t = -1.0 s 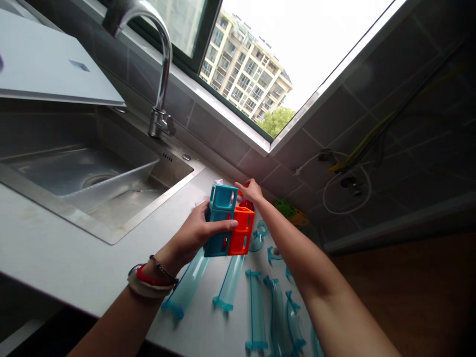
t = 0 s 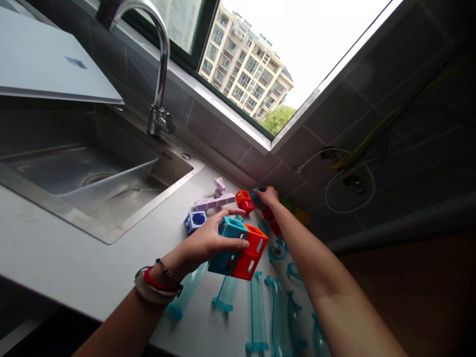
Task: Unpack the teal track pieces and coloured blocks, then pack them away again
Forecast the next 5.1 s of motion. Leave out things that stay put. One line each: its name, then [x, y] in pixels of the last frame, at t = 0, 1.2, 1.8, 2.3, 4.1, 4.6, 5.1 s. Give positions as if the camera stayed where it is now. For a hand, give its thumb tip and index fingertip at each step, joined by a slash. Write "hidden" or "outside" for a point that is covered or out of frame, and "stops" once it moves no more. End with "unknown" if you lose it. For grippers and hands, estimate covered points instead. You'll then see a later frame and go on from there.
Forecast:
orange cube block: [255, 241] [294, 221] [288, 276] stops
orange cube block: [245, 267] [248, 245] [255, 245] [296, 352] outside stops
teal cube block: [233, 231] [230, 221] [236, 226] [291, 306] [151, 213] [156, 200] [128, 259]
teal cube block: [222, 261] [226, 248] [234, 251] [280, 352] [167, 255] [184, 252] [184, 252]
left hand: [252, 245]/[246, 214] [253, 227]/[241, 207] [262, 230]/[248, 212] [330, 335]/[305, 295] [194, 228]/[163, 206] [193, 213]/[164, 188] [162, 284]/[136, 249]
right hand: [254, 191]/[260, 190] [302, 228]/[300, 220] [298, 275]/[299, 253] outside/[318, 339] unknown

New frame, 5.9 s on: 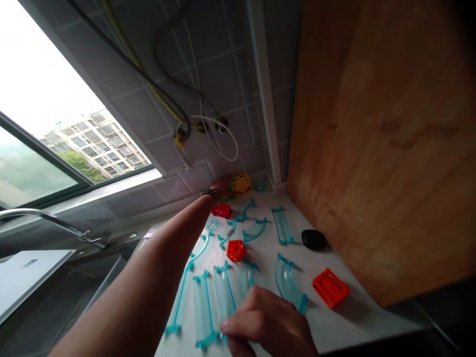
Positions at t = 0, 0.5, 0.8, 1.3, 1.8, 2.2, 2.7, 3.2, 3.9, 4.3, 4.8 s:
yellow cube block: [245, 181] [245, 181] [250, 197] [227, 252] [206, 244] [206, 205] [261, 196] [261, 199] [261, 203] stops
yellow cube block: hidden hidden [229, 188] [198, 263] [185, 251] [168, 252] [166, 254] [192, 253] [268, 232] [256, 251] [256, 251]
yellow cube block: hidden hidden [242, 219] [229, 283] [210, 269] [192, 265] [188, 268] [204, 282] [179, 259] [185, 259] [216, 270]
yellow cube block: hidden hidden [219, 210] [194, 297] [175, 284] [160, 281] [156, 284] [172, 285] [147, 280] [154, 278] [170, 294]
green cube block: hidden hidden [229, 240] [213, 342] [181, 318] [160, 314] [154, 315] [166, 333] [150, 302] [158, 303] [159, 355]
green cube block: hidden hidden [209, 231] [194, 346] [164, 323] [146, 316] [141, 317] [155, 327] [137, 312] [144, 312] [149, 346]
green cube block: hidden hidden [220, 259] outside [177, 353] [156, 349] [149, 350] outside [150, 334] [158, 338] outside
green cube block: hidden hidden [203, 254] outside [159, 354] [141, 348] [135, 347] outside [135, 341] [143, 343] outside
left hand: [238, 185]/[236, 179] [237, 187]/[232, 175] [227, 221]/[220, 213] [182, 296]/[198, 270] [156, 275]/[174, 258] [127, 275]/[158, 258] [128, 274]/[157, 260] [154, 285]/[176, 269] [124, 275]/[153, 269] [133, 277]/[161, 270] [147, 303]/[171, 282]
right hand: [231, 335]/[217, 335] [237, 299]/[230, 292] [253, 271]/[264, 240] [216, 306]/[224, 265] [170, 284]/[190, 250] [162, 221]/[186, 212] [253, 200]/[260, 196] [172, 259]/[181, 238] [247, 243]/[255, 233] [233, 259]/[242, 240] [175, 290]/[193, 277]

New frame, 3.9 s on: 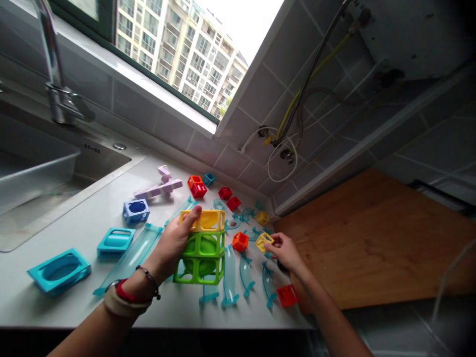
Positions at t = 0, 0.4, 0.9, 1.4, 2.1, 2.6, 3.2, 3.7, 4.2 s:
yellow cube block: [265, 242] [255, 250] stops
yellow cube block: [213, 220] [220, 224] [264, 250] [299, 288] [284, 272] [275, 262] stops
yellow cube block: [190, 220] [200, 224] [226, 247] [208, 227] [240, 212] [59, 258] stops
green cube block: [212, 245] [219, 248] [232, 287] [219, 256] [230, 286] [234, 260] [239, 234] [277, 205] hidden
green cube block: [190, 245] [197, 247] [212, 277] [196, 251] [216, 271] [218, 254] [220, 235] [220, 236] [224, 241]
green cube block: [210, 271] [218, 276] [222, 318] [216, 283] [214, 316] [225, 287] [236, 258] [241, 252] [240, 257]
green cube block: [186, 270] [195, 275] [201, 302] [195, 277] [195, 302] [206, 282] [218, 260] [226, 256] [227, 259]
left hand: [203, 208]/[208, 217] [211, 216]/[218, 223] [240, 248]/[236, 240] [221, 223]/[218, 222] [214, 231]/[224, 229] unknown
right hand: [263, 243]/[266, 239] [260, 248]/[263, 239] [271, 251]/[263, 248] [294, 294]/[301, 285] [230, 222]/[232, 209] [77, 286]/[79, 221] [236, 237]/[233, 236] [276, 202]/[277, 203] [251, 211]/[252, 210]

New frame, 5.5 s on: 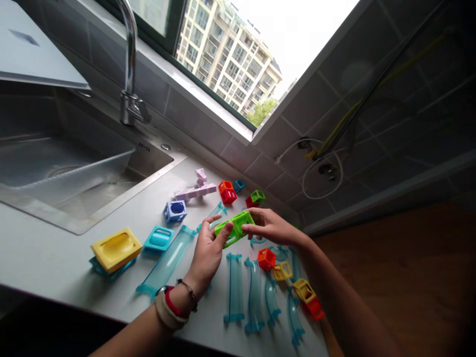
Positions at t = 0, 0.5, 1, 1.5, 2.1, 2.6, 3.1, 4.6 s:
green cube block: [243, 223] [240, 175] [233, 180] stops
green cube block: [225, 234] [235, 242] [239, 243] [302, 255] [293, 266] stops
left hand: [233, 223]/[223, 216] [238, 230]/[228, 225] [248, 244]/[229, 227] [280, 288]/[273, 271] [269, 269]/[266, 275] unknown
right hand: [244, 228]/[240, 223] [235, 172]/[242, 175] [251, 207]/[247, 207] [307, 250]/[302, 247] [307, 312]/[307, 292] outside outside outside/[267, 356]

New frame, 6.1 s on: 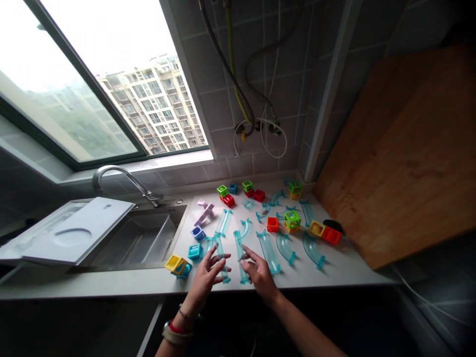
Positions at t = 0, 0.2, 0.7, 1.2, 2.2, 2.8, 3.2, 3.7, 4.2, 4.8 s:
straight teal track: [222, 258] [225, 266] [228, 272] [233, 276] [237, 254] stops
straight teal track: [242, 257] [242, 264] [238, 271] [242, 275] [240, 255] stops
wavy teal track: [269, 252] [269, 252] [269, 252] [269, 252] [269, 252] [269, 252] [265, 239] [278, 234] [288, 230] [301, 241]
curved teal track: [312, 252] [312, 252] [312, 252] [312, 252] [312, 252] [308, 249] [321, 253] [298, 251] [308, 248] [305, 244]
left hand: [225, 259]/[218, 245] [227, 273]/[221, 245] [231, 285]/[223, 249] [237, 291]/[228, 253] [243, 267]/[236, 252] [295, 243]/[286, 235] [286, 242]/[283, 243] [283, 237]/[284, 238] [294, 238]/[288, 223] [302, 247]/[304, 232]
right hand: [242, 260]/[241, 245] [243, 273]/[243, 248] [240, 283]/[239, 254] [245, 283]/[242, 260] [265, 282]/[259, 267] [312, 261]/[308, 256] [327, 264]/[324, 251] [300, 267]/[297, 247] [318, 244]/[311, 235] [316, 237]/[305, 245]

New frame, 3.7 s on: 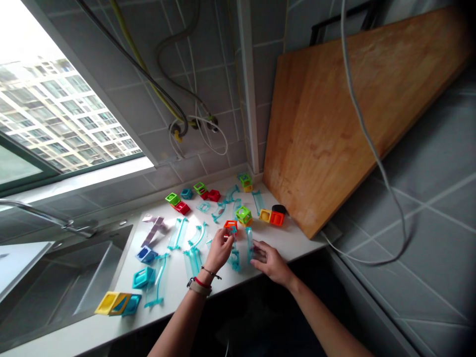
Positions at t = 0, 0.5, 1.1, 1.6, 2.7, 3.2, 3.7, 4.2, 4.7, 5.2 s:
wavy teal track: [230, 234] [236, 227] [248, 234] [248, 234] [238, 250] [240, 259] [210, 312] [169, 330] [153, 323] [133, 325]
curved teal track: [234, 259] [234, 259] [234, 259] [234, 259] [248, 238] [273, 242] [269, 243] stops
curved teal track: [251, 245] [258, 239] [255, 237] [255, 242] [252, 236] [276, 239] [270, 239] stops
left hand: [234, 236]/[236, 237] [241, 235]/[235, 222] [248, 243]/[248, 227] [244, 234]/[238, 218] [244, 257]/[229, 226] [238, 267]/[244, 252] [230, 301]/[226, 300] [197, 297]/[207, 306] [184, 304]/[197, 309] [161, 305]/[178, 312]
right hand: [251, 261]/[249, 242] [263, 234]/[261, 226] [261, 228]/[254, 238] [252, 250]/[253, 233] [252, 242]/[256, 229] [279, 246]/[287, 232] [268, 217]/[267, 212] [231, 196]/[233, 193] [232, 194]/[235, 190] [222, 197]/[224, 193]

